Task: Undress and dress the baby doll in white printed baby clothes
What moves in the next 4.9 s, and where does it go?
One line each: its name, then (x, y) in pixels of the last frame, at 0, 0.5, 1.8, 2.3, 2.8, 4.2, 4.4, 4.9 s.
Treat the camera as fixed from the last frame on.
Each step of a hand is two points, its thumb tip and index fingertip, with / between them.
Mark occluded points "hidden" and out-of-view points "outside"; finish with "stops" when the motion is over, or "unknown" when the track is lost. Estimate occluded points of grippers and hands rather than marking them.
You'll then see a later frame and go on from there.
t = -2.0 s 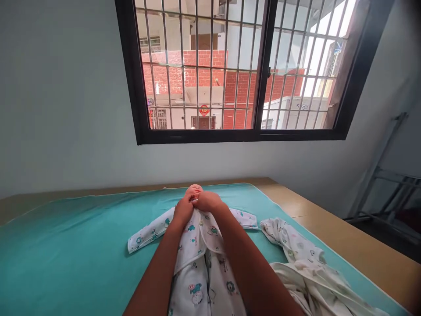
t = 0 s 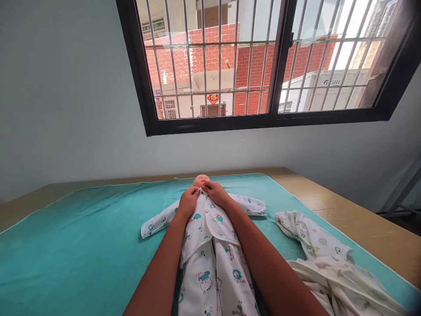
left hand: (199, 191)/(202, 193) (201, 190)/(202, 192) (199, 190)/(202, 190) (203, 191)/(205, 189) (202, 199)/(210, 196) (206, 198)/(204, 201) (207, 196)/(204, 198) (200, 214)/(203, 215)
right hand: (203, 187)/(204, 193) (204, 189)/(207, 192) (205, 193)/(204, 192) (205, 189)/(206, 191) (205, 204)/(212, 203) (206, 195)/(212, 197) (206, 195)/(211, 199) (207, 214)/(208, 214)

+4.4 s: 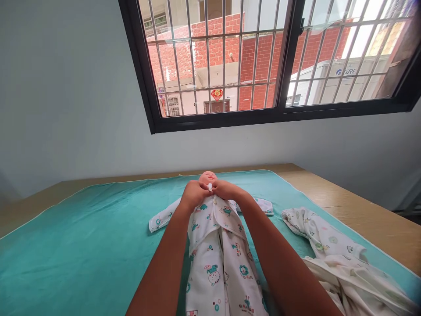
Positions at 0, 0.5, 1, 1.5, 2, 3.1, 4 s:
left hand: (213, 193)/(209, 195) (205, 210)/(209, 211) (210, 210)/(207, 212) (214, 206)/(210, 213) (214, 207)/(214, 214) (211, 206)/(213, 210) (212, 206)/(216, 211)
right hand: (211, 191)/(216, 195) (212, 210)/(213, 211) (218, 208)/(217, 212) (220, 206)/(220, 208) (222, 207)/(219, 212) (220, 206)/(220, 204) (219, 204)/(217, 205)

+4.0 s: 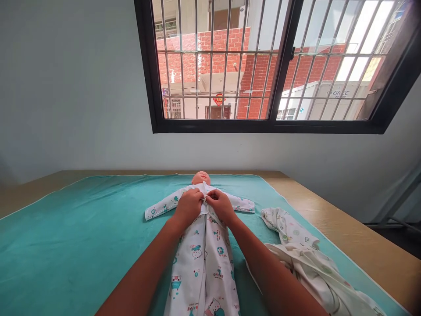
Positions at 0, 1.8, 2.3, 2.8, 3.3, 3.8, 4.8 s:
baby doll: (202, 183) hidden (207, 187) (201, 193) (211, 191) (209, 192) (201, 202)
white baby top with teal print: (204, 202) (180, 221) (187, 217) (176, 221) (229, 215) (232, 212) (227, 217)
left hand: (200, 199)/(203, 203) (171, 197)/(169, 195) (164, 203)/(168, 201) (150, 205)/(151, 195) (218, 196)/(218, 195) (221, 199)/(220, 193) (201, 195)/(198, 194)

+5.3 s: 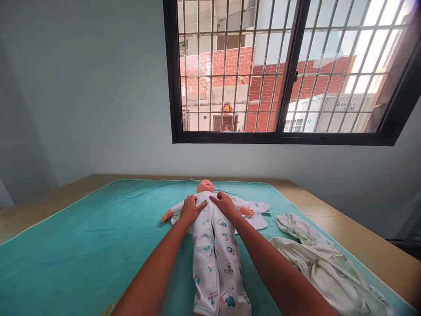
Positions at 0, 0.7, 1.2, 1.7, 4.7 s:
white baby pants with teal print: (216, 255) (220, 271) (220, 276) (219, 277) hidden
left hand: (206, 201)/(199, 202) (200, 228)/(195, 225) (198, 235)/(194, 238) (195, 250)/(200, 250) outside
right hand: (212, 196)/(219, 201) (230, 223)/(233, 224) (233, 230)/(233, 231) (237, 242)/(232, 241) outside

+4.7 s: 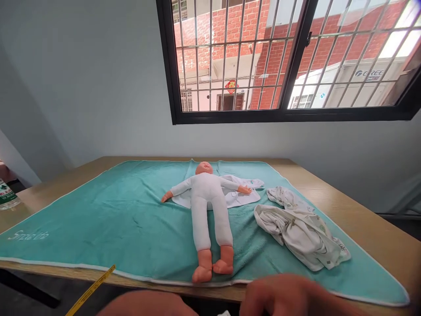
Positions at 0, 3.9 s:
right hand: outside (172, 175)/(172, 171)

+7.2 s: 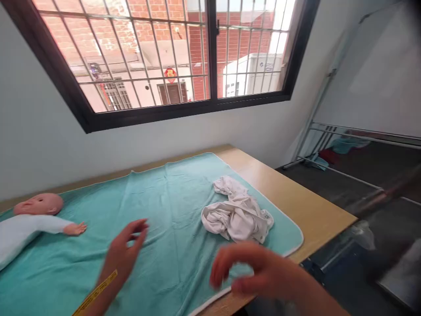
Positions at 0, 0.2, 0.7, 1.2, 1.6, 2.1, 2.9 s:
off-white baby top: (236, 219) (234, 222) (229, 203) (146, 170) (138, 193) (139, 215) (143, 209)
left hand: (149, 229)/(149, 224) (218, 208)/(214, 206) (202, 184)/(196, 182) outside outside unknown
right hand: (228, 287)/(212, 280) (247, 210)/(245, 202) (258, 172)/(253, 169) (216, 115)/(234, 125) (173, 166)/(192, 172) (162, 161)/(171, 163) (178, 207)/(180, 206)

